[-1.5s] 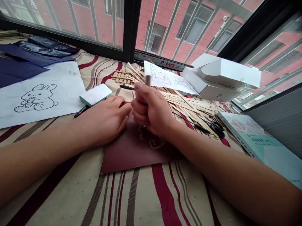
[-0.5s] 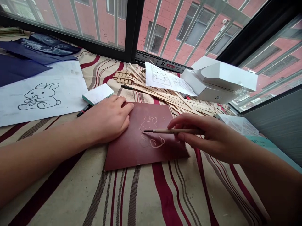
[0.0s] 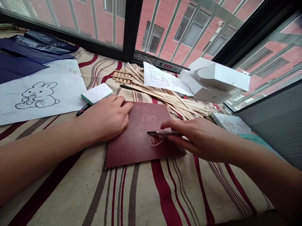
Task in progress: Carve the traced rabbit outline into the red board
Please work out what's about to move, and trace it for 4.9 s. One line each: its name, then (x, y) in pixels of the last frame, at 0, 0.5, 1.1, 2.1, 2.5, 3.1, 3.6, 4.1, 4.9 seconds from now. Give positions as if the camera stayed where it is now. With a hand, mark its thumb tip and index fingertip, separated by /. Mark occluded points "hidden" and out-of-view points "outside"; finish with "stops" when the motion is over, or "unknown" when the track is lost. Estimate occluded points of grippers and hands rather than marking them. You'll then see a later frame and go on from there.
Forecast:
wooden-handled carving knife: (168, 133) (154, 132) (153, 134) (145, 132) (143, 134) (152, 134) (151, 134) (152, 133) (144, 132)
right hand: (170, 135)/(161, 132) (165, 132)/(145, 129) (167, 134)/(145, 131) (173, 138)/(154, 141) (163, 136)/(148, 132) (166, 132)/(143, 129) (165, 134)/(142, 130) (160, 134)/(142, 131) (163, 135)/(152, 137)

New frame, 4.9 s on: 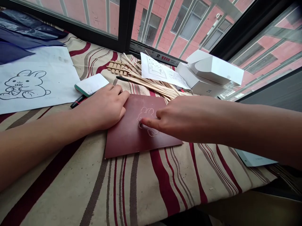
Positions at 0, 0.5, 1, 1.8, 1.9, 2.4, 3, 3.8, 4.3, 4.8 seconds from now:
right hand: (161, 126)/(150, 129) (162, 124)/(142, 127) (156, 119)/(143, 125) (157, 123)/(141, 123) (156, 124)/(141, 124) (157, 122)/(142, 128) (167, 135)/(160, 137) unknown

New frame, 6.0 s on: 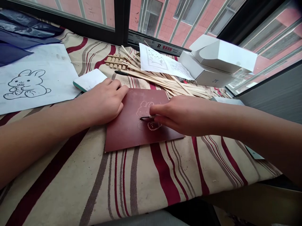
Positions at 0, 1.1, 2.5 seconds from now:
wooden-handled carving knife: (150, 119) (149, 117) (180, 76)
right hand: (155, 118)/(160, 123) (147, 112)/(156, 116) (181, 79)/(183, 74)

